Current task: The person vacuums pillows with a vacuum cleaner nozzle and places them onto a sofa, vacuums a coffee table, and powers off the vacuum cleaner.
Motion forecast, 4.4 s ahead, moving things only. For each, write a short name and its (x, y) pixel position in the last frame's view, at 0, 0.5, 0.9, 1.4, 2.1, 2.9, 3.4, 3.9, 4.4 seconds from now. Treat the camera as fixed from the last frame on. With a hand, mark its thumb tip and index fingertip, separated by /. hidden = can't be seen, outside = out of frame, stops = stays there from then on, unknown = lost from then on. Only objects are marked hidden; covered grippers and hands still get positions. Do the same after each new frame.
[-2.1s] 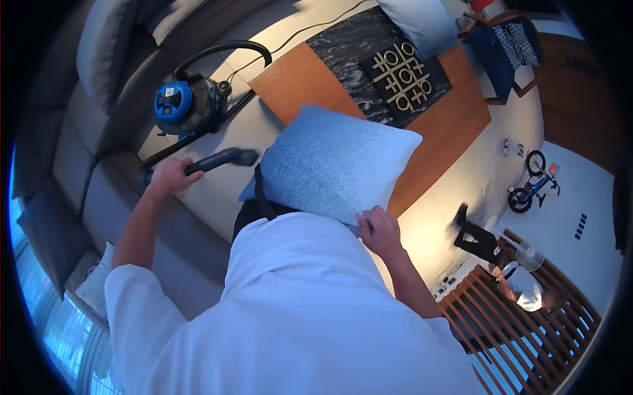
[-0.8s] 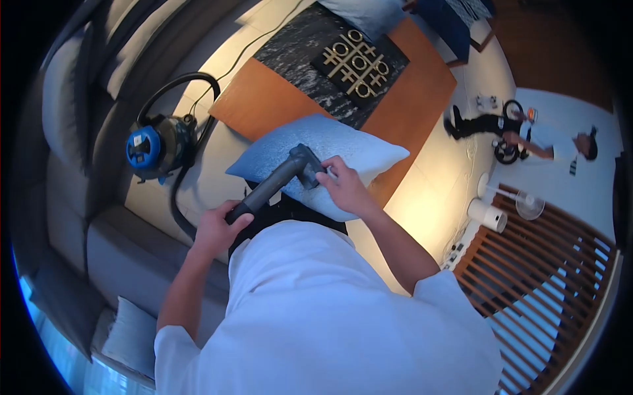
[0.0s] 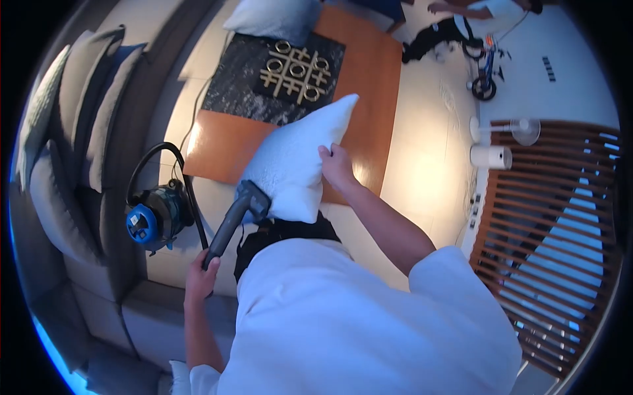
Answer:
blue and white gradient pillow: (297, 163) (227, 73) (174, 96) (197, 166) (344, 73) (430, 91) (436, 119) (438, 128) (353, 77)
gray vacuum nozzle with hose: (231, 222) (175, 204) (182, 205) (172, 191) (225, 213) (246, 220) (236, 217) (195, 227) (207, 189)
left hand: (216, 258)/(214, 253) (181, 287)/(174, 254) (200, 247)/(188, 238) (184, 245)/(174, 233) (223, 273)/(211, 257) (234, 255)/(233, 252) (218, 277)/(222, 252) (197, 298)/(200, 266) (217, 231)/(208, 225)
right hand: (321, 148)/(326, 157) (278, 53)/(274, 50) outside (227, 44)/(237, 71) outside (543, 59)/(508, 31) (583, 78)/(543, 23) unknown

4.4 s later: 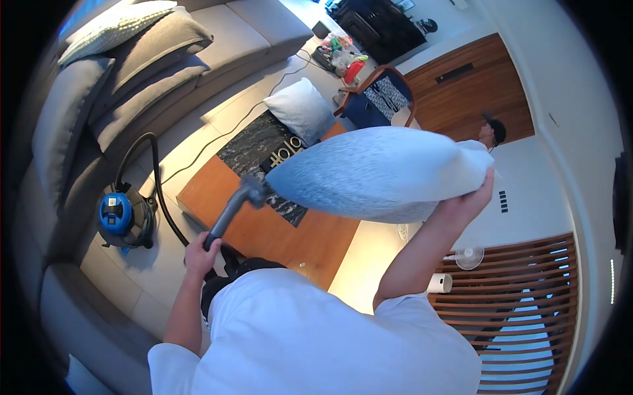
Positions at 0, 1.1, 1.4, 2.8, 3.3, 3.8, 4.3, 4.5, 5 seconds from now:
blue and white gradient pillow: (376, 175) (369, 206) (345, 230) (308, 244) (310, 221) (354, 222) (357, 202) (366, 200) (351, 195)
gray vacuum nozzle with hose: (230, 209) (266, 126) (305, 146) (303, 174) (287, 213) (272, 205) (259, 206) (217, 192) (329, 230)
left hand: (222, 245)/(212, 238) (288, 216)/(263, 186) (296, 217)/(288, 195) (295, 237)/(280, 219) (262, 259)/(249, 238) (251, 249)/(236, 228) (245, 239)/(236, 225) (214, 223)/(203, 216) (287, 257)/(284, 233)
right hand: (491, 171)/(476, 151) (440, 201)/(428, 200) (374, 224)/(361, 226) (299, 240)/(313, 223) (366, 205)/(361, 198) (418, 187)/(414, 184) (429, 183)/(421, 175) (434, 169)/(428, 164) (437, 169)/(428, 168)

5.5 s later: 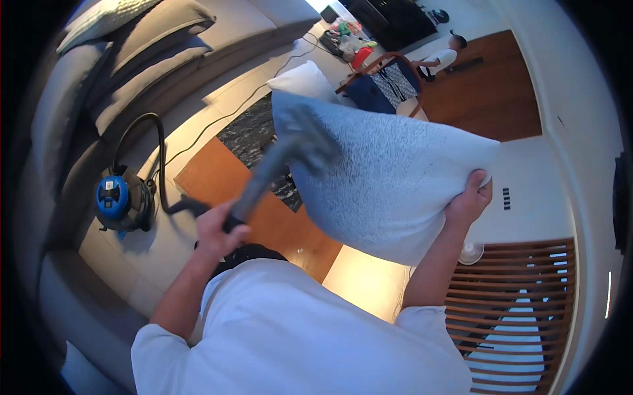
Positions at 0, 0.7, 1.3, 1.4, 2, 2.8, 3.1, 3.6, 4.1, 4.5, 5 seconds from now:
blue and white gradient pillow: (376, 176) (387, 181) (374, 197) (370, 191) (413, 169) (432, 156) (395, 177) (384, 184) (370, 168) (347, 150) (288, 213)
gray vacuum nozzle with hose: (267, 171) (326, 187) (349, 196) (367, 218) (269, 165) (259, 200) (342, 193) (241, 188) (280, 221) (208, 128) (235, 117)
left hand: (247, 225)/(233, 201) (280, 229)/(272, 200) (302, 248)/(292, 214) (314, 251)/(308, 220) (256, 218)/(242, 200) (248, 237)/(239, 222) (304, 247)/(295, 220) (241, 232)/(230, 218) (255, 246)/(251, 229) (238, 199)/(216, 186) (267, 190)/(252, 168)
right hand: (482, 171)/(478, 160) (494, 183)/(485, 164) (465, 170)/(458, 164) (466, 169)/(457, 164) (541, 186)/(533, 165) (562, 177)/(548, 157) (486, 127)/(477, 129) (477, 135)/(464, 133) (475, 117)/(460, 113) (419, 99)/(412, 97) (291, 187)/(299, 183)

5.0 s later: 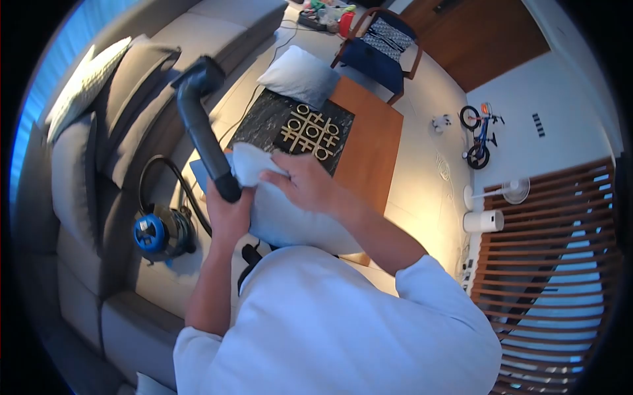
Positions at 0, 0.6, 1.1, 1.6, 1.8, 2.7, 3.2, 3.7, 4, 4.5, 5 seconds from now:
blue and white gradient pillow: (277, 202) (243, 186) (247, 194) (245, 194) (255, 197) (278, 178) (278, 181) (277, 179) (275, 171) (273, 141) (213, 110)
gray vacuum nozzle with hose: (203, 133) (169, 142) (157, 154) (184, 139) (168, 147) (252, 243) (282, 219) (251, 233) (250, 241) (249, 215) (154, 283)
left hand: (255, 186)/(236, 170) (226, 183)/(212, 180) (217, 194)/(203, 191) (233, 192)/(224, 186) (210, 181)/(201, 173) (254, 261)/(246, 263) (275, 245)/(271, 243) (247, 265)/(241, 261) (246, 269)/(237, 263) (239, 258)/(228, 245) (174, 298)/(183, 302)
right hand: (263, 178)/(275, 171) (365, 209)/(378, 188) (317, 220)/(341, 189) (303, 200)/(312, 191) (301, 205)/(310, 205) (306, 162)/(304, 165) (308, 164)/(303, 172) (290, 155)/(288, 166) (268, 119)/(257, 132) (277, 80)/(268, 89) (197, 9)/(184, 18)

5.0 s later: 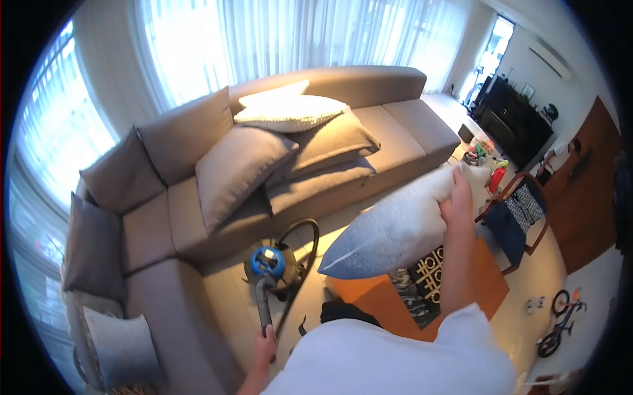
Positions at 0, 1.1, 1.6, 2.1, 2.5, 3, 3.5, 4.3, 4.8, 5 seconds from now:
blue and white gradient pillow: (401, 225) (294, 83) stops
gray and white gradient pillow: (450, 220) (450, 220) (450, 220) (450, 220) (450, 220) (451, 221) (474, 187) (389, 319) (401, 365) (403, 362)
gray vacuum nozzle with hose: (263, 304) (241, 266) (290, 252) (323, 277) hidden hidden hidden (347, 261) (401, 314) (408, 317)
left hand: (271, 326)/(272, 333) (256, 279)/(255, 287) (287, 270)/(283, 277) (321, 295)/(314, 300) (334, 275)/(327, 279) (338, 255)/(329, 254) (345, 246)/(333, 240) (345, 314)/(340, 290) (377, 350)/(380, 335) (383, 350)/(385, 338)
right hand: (454, 164)/(440, 161) (318, 197)/(317, 200) (387, 254)/(379, 264) (424, 243)/(418, 246) (439, 227)/(430, 232) (445, 220)/(441, 223) (486, 184)/(484, 184) (402, 300)/(392, 302) (396, 368)/(412, 365) (399, 368)/(411, 362)

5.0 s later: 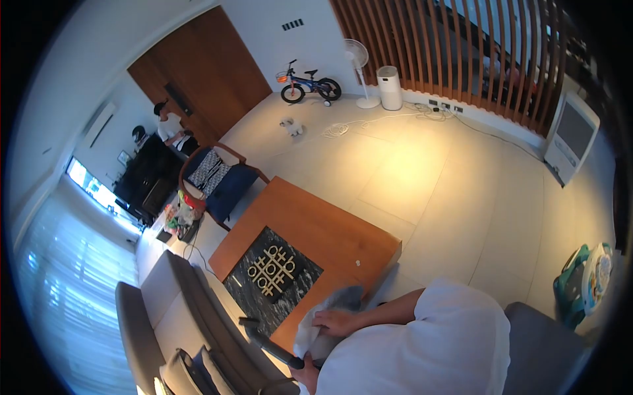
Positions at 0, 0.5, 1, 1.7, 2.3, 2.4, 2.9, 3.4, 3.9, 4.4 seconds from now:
gray and white gradient pillow: (326, 318) (328, 301) (328, 284) (327, 294) (313, 305) (314, 310) (318, 319) (287, 314) (267, 270) (281, 282)
gray vacuum nozzle with hose: (269, 346) (265, 323) (292, 313) (301, 318) (295, 332) (295, 337) (298, 351) (265, 343) (275, 360) (254, 348)
left hand: (308, 355)/(298, 354) (300, 329)/(296, 334) (308, 338)/(296, 339) (313, 350)/(299, 344) (312, 370)/(303, 362) (309, 370)/(302, 365) (312, 380)/(307, 381) (284, 377)/(278, 372) (296, 384)/(290, 384) (284, 385)/(267, 381)
right hand: (320, 336)/(311, 325) (312, 314)/(304, 306) (303, 266)/(308, 271) (292, 291)/(306, 285) (286, 304)/(290, 296) (287, 305)/(294, 299) (299, 308)/(304, 304) (255, 292)/(257, 295) (189, 251)/(195, 241) (217, 245)/(223, 239)

